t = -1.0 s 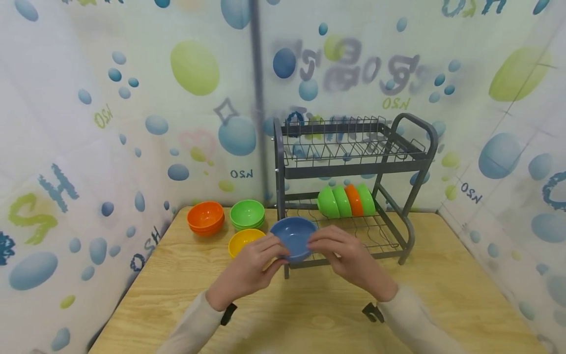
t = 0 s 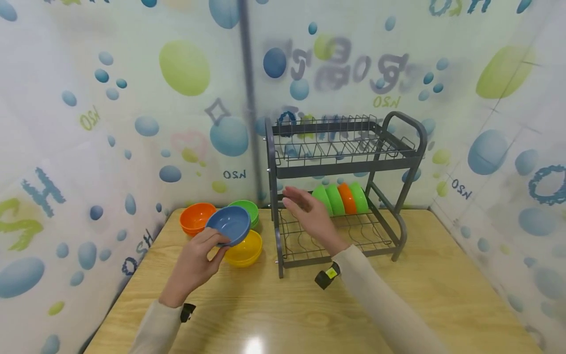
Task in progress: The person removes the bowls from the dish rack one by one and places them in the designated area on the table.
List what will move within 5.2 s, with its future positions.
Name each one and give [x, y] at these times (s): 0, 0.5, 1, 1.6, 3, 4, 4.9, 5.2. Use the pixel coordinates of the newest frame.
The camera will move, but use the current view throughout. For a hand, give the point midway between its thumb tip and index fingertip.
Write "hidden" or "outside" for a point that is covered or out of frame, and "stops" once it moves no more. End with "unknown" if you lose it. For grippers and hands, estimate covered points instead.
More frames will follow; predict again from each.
blue plastic bowl: [228, 226] [203, 233] [196, 248] [199, 252] [192, 254] stops
left hand: [224, 248] [200, 255] [195, 268] [198, 272] [234, 225] [270, 181] [274, 185] [274, 184]
right hand: [280, 194] [271, 194] [270, 193] [271, 194] [271, 194] [296, 193] [321, 198] [323, 200]

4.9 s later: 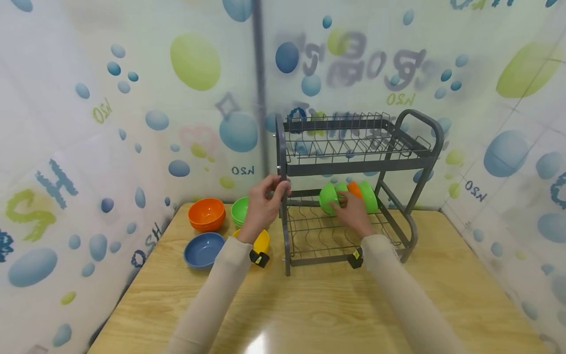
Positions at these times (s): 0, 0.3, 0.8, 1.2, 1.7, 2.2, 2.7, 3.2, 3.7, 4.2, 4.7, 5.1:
green plastic bowl: [328, 200] [328, 198] [329, 198] [326, 198] [321, 202] [319, 206] [323, 213] [321, 220] [313, 229] [308, 235] [298, 234] [284, 230]
left hand: [284, 183] [284, 182] [283, 182] [283, 182] [284, 182] [283, 182] [285, 183] [285, 204] [302, 240] [300, 255] [291, 255] [276, 254]
right hand: [330, 196] [332, 199] [335, 199] [335, 199] [330, 205] [330, 209] [337, 216] [334, 226] [325, 238] [319, 245] [311, 244] [304, 226]

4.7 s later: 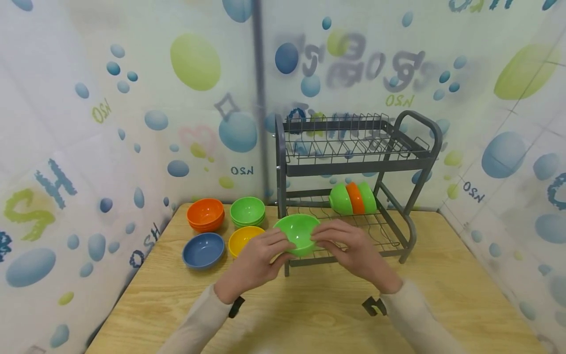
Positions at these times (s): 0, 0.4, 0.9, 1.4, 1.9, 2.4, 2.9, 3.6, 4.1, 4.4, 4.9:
green plastic bowl: [298, 234] [284, 231] [265, 218] [252, 204] [250, 201] [250, 205] [252, 207] [243, 207] stops
left hand: [291, 255] [276, 254] [255, 243] [248, 226] [247, 218] [249, 217] [251, 221] [257, 219] [268, 207] [276, 194] [283, 182]
right hand: [310, 244] [303, 226] [295, 203] [282, 195] [277, 190] [277, 191] [277, 191] [277, 191] [276, 192] [283, 189] [312, 185]

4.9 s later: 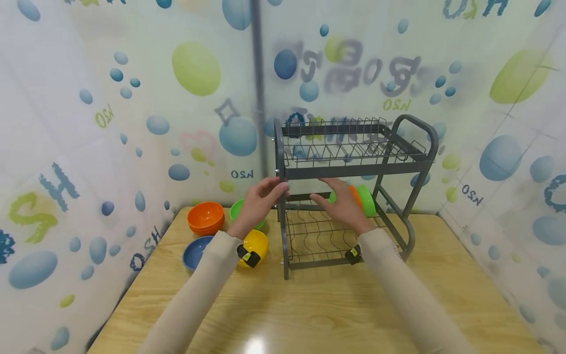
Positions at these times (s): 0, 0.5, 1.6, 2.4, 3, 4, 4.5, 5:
green plastic bowl: [334, 199] [334, 199] [338, 201] [331, 203] [326, 206] [320, 217] [315, 223] [311, 231]
left hand: [282, 184] [283, 186] [282, 187] [283, 187] [283, 187] [278, 188] [288, 220] [302, 254]
right hand: [311, 187] [335, 191] [344, 200] [341, 203] [336, 209] [334, 224] [329, 233] [324, 245]

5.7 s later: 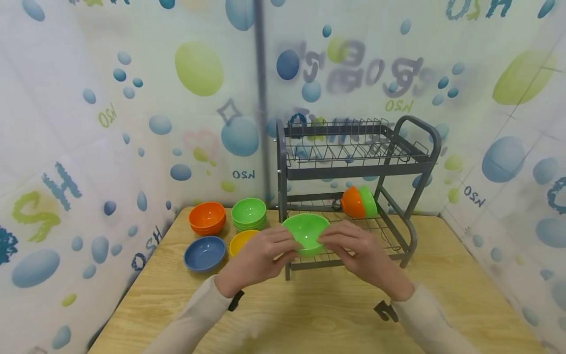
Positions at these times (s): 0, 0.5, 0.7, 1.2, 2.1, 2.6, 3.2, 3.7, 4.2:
green plastic bowl: [306, 233] [279, 229] hidden [229, 203] [243, 200] [248, 206] [250, 208] [243, 207] [243, 207]
left hand: [295, 255] [274, 248] [262, 242] [240, 215] [244, 211] [250, 219] [251, 222] [254, 218] [264, 209]
right hand: [319, 246] [310, 224] [305, 214] [291, 194] [279, 191] stops

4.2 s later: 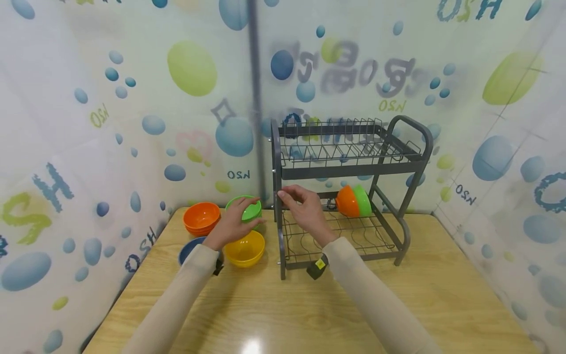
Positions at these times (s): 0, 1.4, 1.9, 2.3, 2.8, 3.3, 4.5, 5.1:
orange plastic bowl: [348, 201] [348, 201] [348, 201] [345, 201] [347, 200] [347, 200] [334, 205] [319, 215]
left hand: [259, 209] [276, 187] stops
right hand: [274, 192] [320, 195] [342, 193] [349, 197] [350, 201] [353, 201] [342, 208] [330, 220]

